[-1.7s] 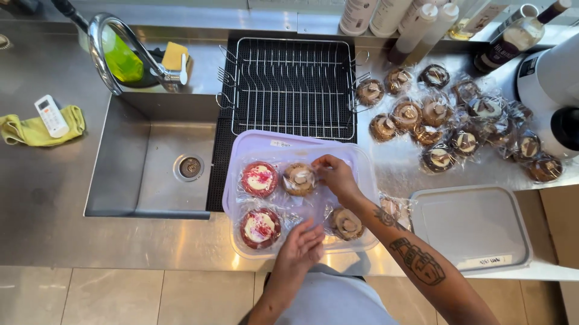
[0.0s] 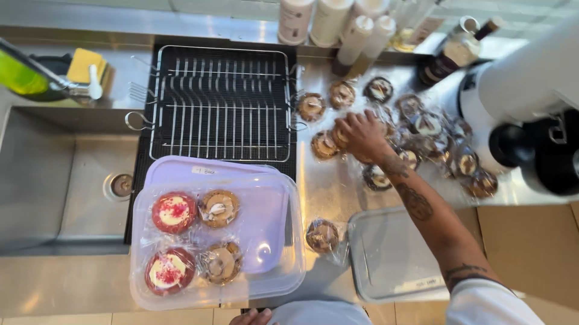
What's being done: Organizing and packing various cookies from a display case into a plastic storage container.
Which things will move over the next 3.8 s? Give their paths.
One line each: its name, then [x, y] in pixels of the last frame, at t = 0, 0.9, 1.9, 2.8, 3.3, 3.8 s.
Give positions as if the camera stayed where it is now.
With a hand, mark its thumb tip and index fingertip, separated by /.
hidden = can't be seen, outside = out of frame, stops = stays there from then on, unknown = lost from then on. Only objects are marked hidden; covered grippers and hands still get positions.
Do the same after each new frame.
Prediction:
wrapped tan frosted cookie: [221, 262] [203, 297] hidden hidden [228, 300] hidden
wrapped brown cookie: [322, 236] [322, 236] [322, 236] [322, 236] [318, 263] outside
wrapped tan frosted cookie: [345, 134] [266, 211] stops
wrapped tan frosted cookie: [325, 144] [325, 144] [334, 189] [284, 258] stops
left hand: [262, 312]/[244, 305] [280, 276]/[258, 268] [281, 236]/[258, 220] [263, 266]/[259, 239] [252, 279]/[247, 252] [266, 276]/[252, 233]
right hand: [348, 153]/[337, 120] [292, 216]/[268, 186] [344, 209]/[335, 172] [351, 231]/[333, 192] [350, 244]/[340, 207] [281, 271]/[261, 209]

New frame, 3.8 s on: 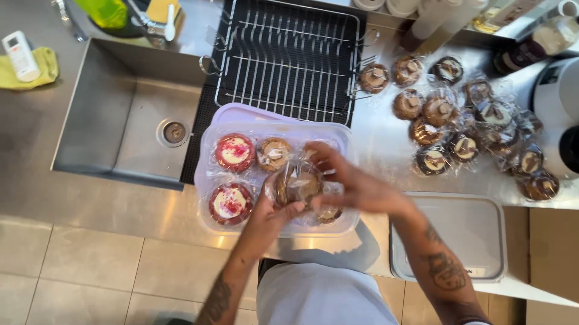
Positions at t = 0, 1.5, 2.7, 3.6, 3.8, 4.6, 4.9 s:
wrapped brown cookie: [299, 183] [290, 193] [267, 181] stops
wrapped brown cookie: [374, 78] [374, 78] [352, 76] [377, 116] [403, 118] [253, 176] [241, 177]
left hand: [301, 206]/[290, 171] [252, 205]/[259, 190] [226, 231]/[211, 212] [199, 211]/[180, 199] [201, 209]/[182, 198] [232, 210]/[213, 194] [241, 216]/[227, 193]
right hand: [316, 203]/[310, 145] [311, 220]/[289, 175] [346, 104]/[362, 62] [392, 122]/[387, 110] [412, 136]/[409, 113] [265, 203]/[250, 184] [264, 209]/[241, 192]

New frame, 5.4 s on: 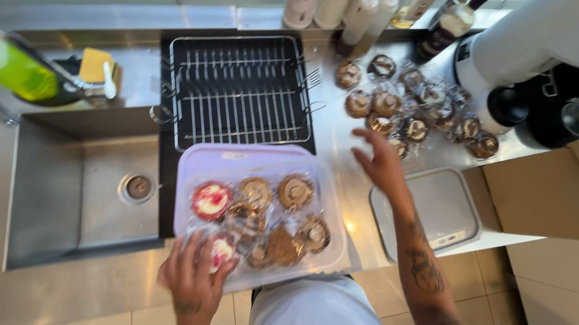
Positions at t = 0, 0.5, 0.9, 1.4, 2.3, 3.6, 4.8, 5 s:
wrapped brown cookie: [359, 103] [431, 172] [378, 223] [358, 247] [287, 262] [275, 253] [273, 246] [273, 246]
wrapped brown cookie: [386, 101] [386, 101] [406, 179] [336, 203] [336, 203] [337, 228] [303, 276] [302, 278]
left hand: [232, 263]/[212, 242] [266, 303]/[247, 288] [280, 309]/[261, 290] outside/[241, 317] [285, 278]/[271, 263] [286, 285]/[287, 247] [314, 312]/[286, 276] [311, 311]/[285, 281]
right hand: [348, 155]/[351, 136] [419, 187]/[435, 150] [375, 247]/[371, 210] [347, 269]/[371, 239] [300, 271]/[295, 260] [336, 238]/[334, 216] [315, 282]/[294, 269] [308, 278]/[298, 257]

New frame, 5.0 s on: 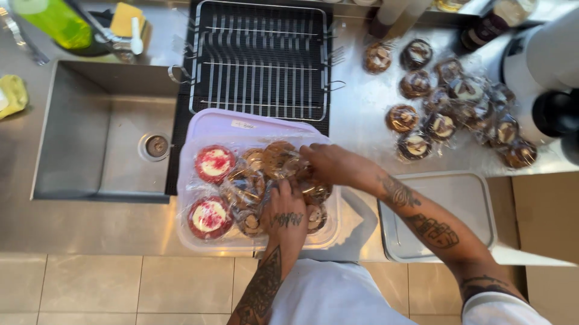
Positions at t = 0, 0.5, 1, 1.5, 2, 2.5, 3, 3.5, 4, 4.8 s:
wrapped brown cookie: [308, 181] [307, 188] [305, 194] [255, 177] stops
wrapped chocolate-topped cookie: [402, 117] [384, 130] [368, 141] [357, 137] [357, 137] [357, 137] [357, 137] [357, 137] [357, 137] [346, 134]
wrapped brown cookie: [377, 58] [377, 58] [377, 58] [335, 53] [254, 107] [191, 179] [207, 171] [224, 162] [218, 170] [184, 149]
left hand: [313, 208]/[291, 179] [304, 216]/[296, 176] [305, 227]/[300, 179] [234, 231]/[206, 212] [226, 218]/[215, 195] [242, 192]/[200, 163] [229, 193]/[214, 176] [202, 169]/[206, 152] [231, 192]/[219, 165] [182, 207]/[159, 187]
right hand: [314, 179]/[307, 158] [378, 141]/[401, 117] [355, 152]/[373, 126] [335, 73]/[368, 44] [304, 136]/[312, 92] [239, 186]/[235, 169] [232, 185]/[229, 169] [234, 199]/[234, 185] [236, 191]/[234, 167] [339, 151]/[351, 117]

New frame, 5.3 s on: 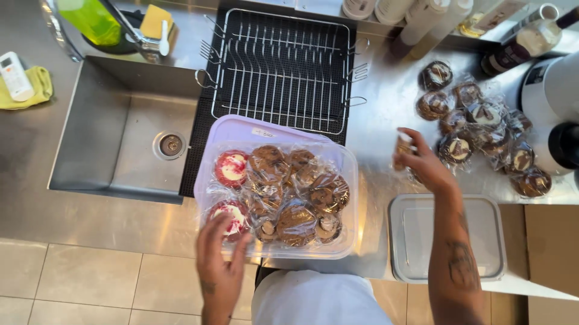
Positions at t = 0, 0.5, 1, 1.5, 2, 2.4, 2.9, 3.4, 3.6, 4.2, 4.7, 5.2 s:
wrapped chocolate-topped cookie: [402, 152] [302, 191] [286, 190] [271, 207] [279, 220] [260, 257] stops
wrapped chocolate-topped cookie: [433, 105] [433, 105] [433, 105] [433, 105] [433, 105] [433, 105] [433, 105] [388, 131] [392, 131] [398, 154] [184, 282] [170, 270]
left hand: [247, 233]/[228, 213] [284, 219]/[280, 201] [278, 236]/[275, 222] [233, 228]/[215, 213] [247, 223]/[204, 207] [195, 263]/[147, 255] [185, 270]/[139, 266] [198, 280]/[149, 278] [231, 249]/[188, 237] [217, 243]/[186, 229] [199, 242]/[187, 224] [212, 243]/[198, 208]
right hand: [395, 157]/[398, 132] [298, 218]/[309, 177] [279, 214]/[284, 170] [284, 227]/[271, 188] [299, 232]/[265, 206] [384, 196]/[400, 168] [393, 159]/[414, 141] [380, 150]/[405, 127] [381, 138]/[419, 119] [414, 146]/[406, 147] [234, 240]/[221, 194] [218, 242]/[220, 195]

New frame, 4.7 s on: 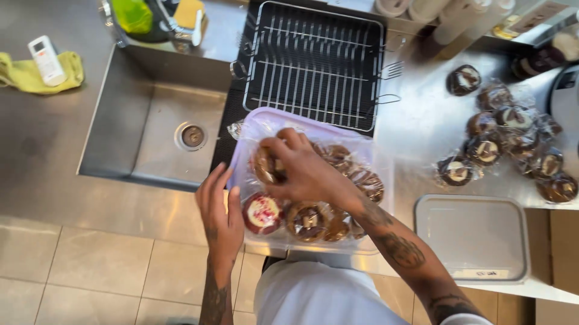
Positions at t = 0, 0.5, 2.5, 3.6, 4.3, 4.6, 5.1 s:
wrapped chocolate-topped cookie: [269, 164] [219, 192] [307, 162] stops
wrapped chocolate-topped cookie: [495, 97] [495, 97] [458, 117] [427, 164] [426, 170] [429, 165] [432, 170]
left hand: [238, 188]/[228, 170] [245, 197]/[237, 160] [179, 230]/[164, 207] [400, 193]/[394, 158] [388, 198]/[388, 158] [396, 180]/[387, 153] [405, 169]/[381, 178]
right hand: [273, 189]/[266, 142] [251, 197]/[259, 151] [448, 132]/[463, 110] [406, 190]/[421, 148] [414, 195]/[437, 151] [424, 183]/[448, 151] [425, 167]/[427, 148]

